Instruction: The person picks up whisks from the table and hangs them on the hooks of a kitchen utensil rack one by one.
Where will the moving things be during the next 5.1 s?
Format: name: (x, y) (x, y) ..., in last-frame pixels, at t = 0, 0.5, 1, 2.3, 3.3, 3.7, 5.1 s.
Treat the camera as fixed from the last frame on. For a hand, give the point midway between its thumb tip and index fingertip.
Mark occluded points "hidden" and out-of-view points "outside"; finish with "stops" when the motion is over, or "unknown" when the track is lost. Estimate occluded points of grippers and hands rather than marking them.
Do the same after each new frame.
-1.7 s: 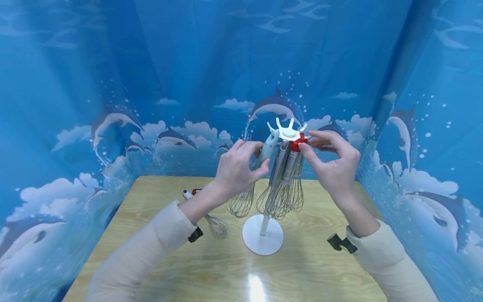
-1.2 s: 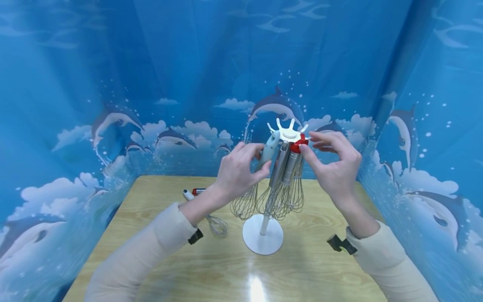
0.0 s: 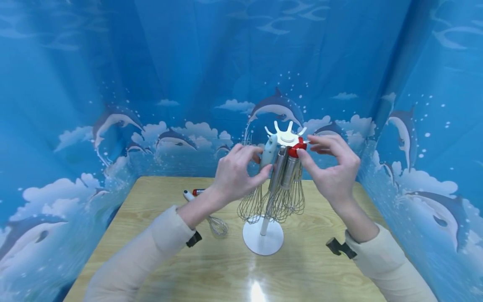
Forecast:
left hand: (266, 160) (250, 160) (228, 160) (205, 177) (195, 187) (196, 192) (197, 201)

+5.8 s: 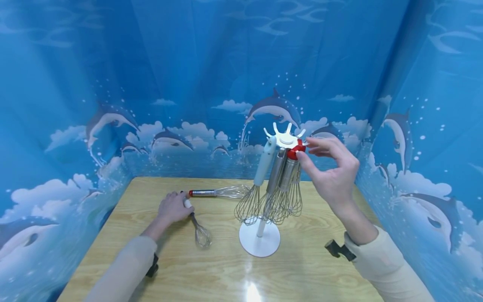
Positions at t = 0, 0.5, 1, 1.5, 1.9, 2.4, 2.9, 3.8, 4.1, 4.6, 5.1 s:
small white handled whisk: (193, 218) (186, 222) (187, 222) (185, 221) (181, 221) (174, 222) (171, 223) (170, 218) (170, 216) (178, 212) (187, 209)
left hand: (190, 204) (188, 205) (185, 201) (183, 205) (181, 206) (178, 208) (177, 211) (177, 203) (177, 201) (184, 196) (192, 196)

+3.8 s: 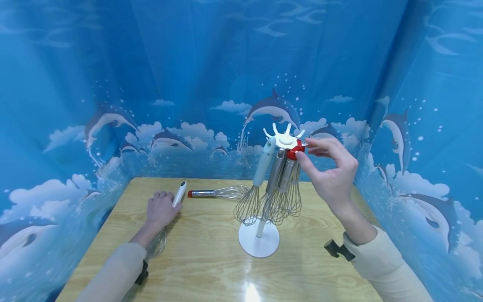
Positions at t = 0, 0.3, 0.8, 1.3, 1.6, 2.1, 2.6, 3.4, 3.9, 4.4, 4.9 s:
small white handled whisk: (169, 218) (169, 217) (177, 212) (187, 209) (191, 206) (199, 195) (205, 184) (221, 175) (226, 169) (230, 165) (235, 165)
left hand: (176, 204) (176, 201) (183, 196) (192, 196) (196, 193) (203, 184) (210, 175) (227, 165) (231, 159) (238, 155) (243, 156)

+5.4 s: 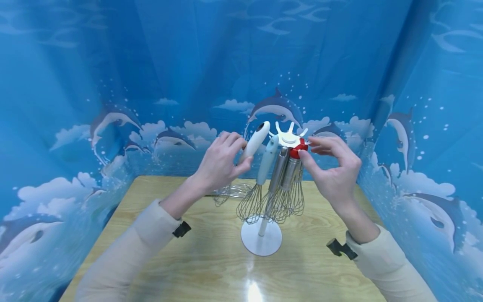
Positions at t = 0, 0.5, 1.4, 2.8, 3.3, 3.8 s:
small white handled whisk: (241, 163) (242, 163) (247, 170) (242, 179) (242, 181) (243, 184)
left hand: (248, 154) (250, 156) (255, 162) (249, 168) (248, 170) (248, 173)

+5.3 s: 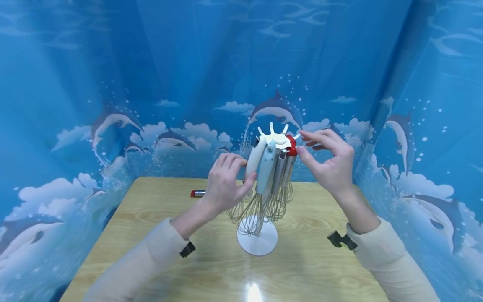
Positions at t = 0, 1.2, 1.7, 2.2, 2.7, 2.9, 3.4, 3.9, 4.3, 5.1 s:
left hand: (251, 169) (255, 157) (256, 160) (259, 165) (256, 163) (247, 162) (230, 167) (217, 174) (210, 176) (202, 184)

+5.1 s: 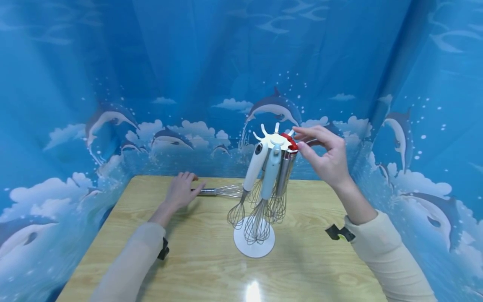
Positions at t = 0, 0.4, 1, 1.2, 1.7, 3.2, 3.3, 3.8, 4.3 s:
steel whisk with red cap: (217, 191) (217, 191) (217, 191) (216, 191) (216, 191) (217, 185) (217, 185) (219, 183) (221, 181)
left hand: (200, 182) (194, 186) (193, 190) (194, 191) (193, 194) (194, 190) (194, 189) (196, 186) (199, 183)

